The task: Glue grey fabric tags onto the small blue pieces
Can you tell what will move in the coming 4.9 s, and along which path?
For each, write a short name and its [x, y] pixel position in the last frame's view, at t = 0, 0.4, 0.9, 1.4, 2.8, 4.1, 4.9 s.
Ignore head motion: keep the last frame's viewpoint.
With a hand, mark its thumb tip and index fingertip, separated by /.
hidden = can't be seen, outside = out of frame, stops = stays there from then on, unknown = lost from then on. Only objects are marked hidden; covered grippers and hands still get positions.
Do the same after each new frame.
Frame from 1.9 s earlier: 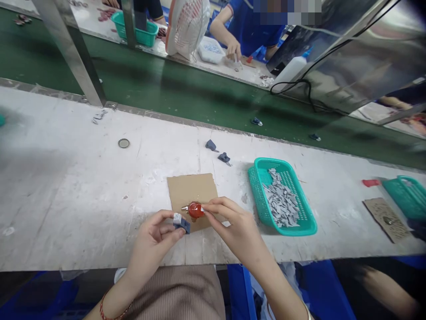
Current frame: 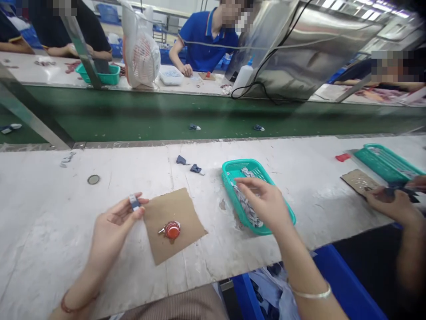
small blue piece with white tip: [134, 203] [131, 134] [9, 133] stops
small blue piece with white tip: [195, 127] [195, 127] [195, 127] [184, 127] [139, 246] [148, 246] [156, 226]
small grey fabric tag: hidden hidden hidden [237, 175] [177, 223] [166, 243] [157, 232]
left hand: [146, 205]/[141, 194] [135, 139]/[129, 136] [173, 127]/[174, 121] [183, 126]/[180, 128] [146, 246]/[147, 238] [166, 246]/[165, 238] [162, 228]/[158, 211]
right hand: [237, 185]/[231, 182] [234, 175]/[229, 175] [236, 175]/[236, 180] [240, 175]/[236, 178] [181, 222]/[177, 223] [162, 247]/[164, 249] [207, 215]/[200, 214]

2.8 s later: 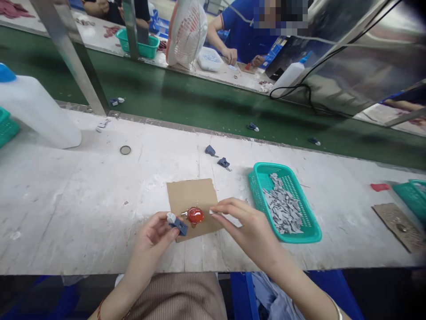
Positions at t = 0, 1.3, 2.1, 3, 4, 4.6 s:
small blue piece with white tip: [177, 224] [198, 229] [192, 209] [172, 111] [85, 83] [85, 83]
small blue piece with white tip: [254, 128] [254, 128] [254, 128] [254, 128] [217, 177] [181, 216]
small grey fabric tag: [211, 212] [204, 227] [189, 215] hidden hidden hidden
small grey fabric tag: hidden hidden hidden [272, 187] [232, 217] [227, 217]
left hand: [180, 226]/[178, 218] [202, 230]/[200, 222] [197, 212]/[189, 195] [184, 111]/[181, 105] [208, 177]/[203, 168] [178, 217]/[177, 208]
right hand: [217, 211]/[211, 211] [205, 230]/[206, 233] [248, 211]/[238, 208] [284, 190]/[271, 189] [236, 215]/[230, 218] [234, 219]/[226, 219]

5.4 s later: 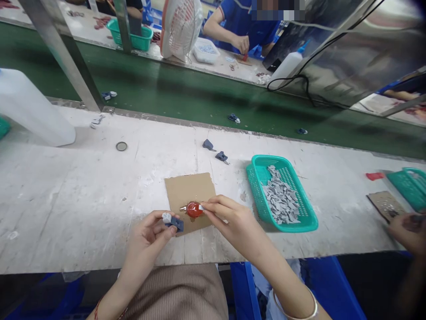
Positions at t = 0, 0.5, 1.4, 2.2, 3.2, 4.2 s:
small blue piece with white tip: [173, 221] [197, 215] [206, 216] [173, 133] [132, 79] [132, 79]
small blue piece with white tip: [234, 118] [234, 118] [234, 118] [234, 118] [198, 101] [208, 212]
small grey fabric tag: [201, 207] [206, 213] [197, 220] hidden hidden hidden
small grey fabric tag: hidden hidden hidden [263, 179] [215, 206] [214, 210]
left hand: [176, 224]/[175, 216] [199, 217]/[198, 209] [203, 220]/[198, 199] [169, 137]/[163, 129] [188, 107]/[188, 107] [205, 211]/[197, 204]
right hand: [208, 209]/[197, 208] [210, 215]/[203, 214] [204, 220]/[200, 219] [268, 180]/[262, 183] [219, 205]/[212, 208] [217, 213]/[214, 206]

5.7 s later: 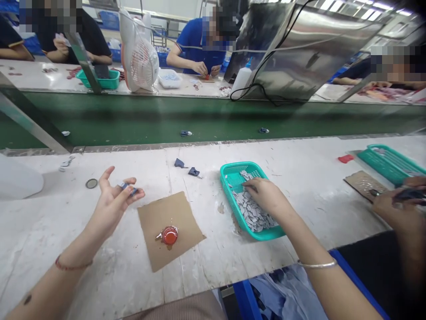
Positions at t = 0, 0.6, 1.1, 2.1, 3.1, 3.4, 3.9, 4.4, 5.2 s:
small blue piece with white tip: [130, 189] [76, 161] [25, 134] stops
small blue piece with white tip: [186, 133] [186, 133] [180, 125] [131, 248] [150, 241] [153, 242] [153, 236] [155, 223] [130, 135]
small grey fabric tag: hidden [245, 186] [235, 195] [182, 230] [159, 241] [162, 244] [154, 244] hidden hidden
left hand: [134, 184]/[115, 164] [148, 132]/[149, 123] [176, 136]/[174, 134] [140, 248]/[137, 237] [159, 242]/[158, 236] [161, 245]/[159, 237] [159, 237]/[163, 222] [153, 222]/[156, 213] [140, 135]/[137, 133]
right hand: [248, 185]/[241, 186] [248, 185]/[244, 187] [241, 195]/[243, 200] [187, 232]/[179, 228] [160, 244]/[157, 239] [162, 246]/[154, 242] [163, 246]/[153, 239] [247, 188]/[242, 185] [233, 184]/[230, 185]

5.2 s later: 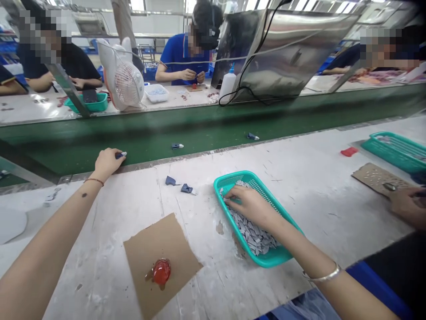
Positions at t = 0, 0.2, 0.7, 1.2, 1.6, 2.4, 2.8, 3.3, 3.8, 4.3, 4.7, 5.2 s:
small blue piece with white tip: [120, 155] [101, 158] [101, 158] [101, 158] [101, 158] [101, 158] [101, 158] hidden hidden hidden hidden hidden
small blue piece with white tip: [177, 146] [177, 146] [157, 146] [104, 259] [120, 289] [151, 279] [154, 263] [124, 243] [121, 163] [122, 152] stops
small blue piece with white tip: [253, 137] [253, 137] [253, 137] [253, 137] [253, 137] [253, 137] [253, 137] [253, 137] [253, 137] [253, 137] [178, 149] [125, 226]
small grey fabric tag: hidden hidden [205, 226] [156, 272] [148, 275] [140, 303] [135, 296] [112, 267] hidden hidden hidden hidden
small grey fabric tag: hidden hidden hidden hidden hidden hidden hidden hidden [233, 204] [205, 244] [205, 248] [179, 256]
left hand: [127, 156]/[124, 154] [148, 149]/[148, 144] [161, 151]/[160, 149] [110, 259]/[113, 249] [118, 298]/[121, 280] [142, 307]/[138, 292] [137, 295]/[142, 258] [121, 260]/[122, 245] [126, 168]/[123, 162] [163, 148]/[163, 143] [178, 151]/[178, 148] [141, 220]/[139, 210]
right hand: [228, 199]/[226, 200] [232, 198]/[229, 202] [207, 227]/[203, 228] [159, 273]/[155, 279] [149, 277]/[147, 278] [139, 308]/[136, 313] [137, 302]/[138, 294] [238, 207]/[231, 203] [235, 205]/[233, 206] [213, 247]/[208, 256] [213, 249]/[204, 249] [182, 258]/[179, 253]

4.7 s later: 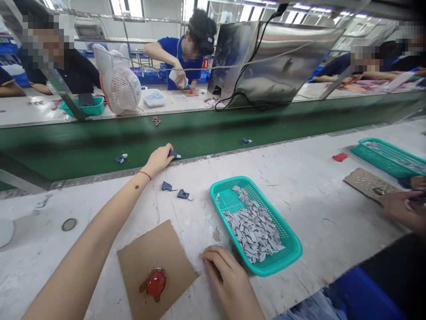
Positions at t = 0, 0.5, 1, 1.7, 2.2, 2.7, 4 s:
small blue piece with white tip: [174, 155] [103, 247] [90, 271] [106, 273] [101, 274] [83, 288] [83, 312]
small grey fabric tag: [201, 256] [174, 266] [143, 286] [147, 259] [133, 257] [125, 258] [127, 278]
left hand: [175, 156]/[175, 153] [135, 228]/[133, 217] [129, 250]/[131, 239] [137, 263]/[140, 248] [136, 264]/[138, 252] [123, 257]/[138, 241] [125, 270]/[137, 273]
right hand: [209, 258]/[200, 257] [178, 268]/[174, 263] [150, 288]/[141, 287] [144, 261]/[148, 255] [134, 259]/[132, 256] [128, 262]/[122, 260] [128, 282]/[127, 264]

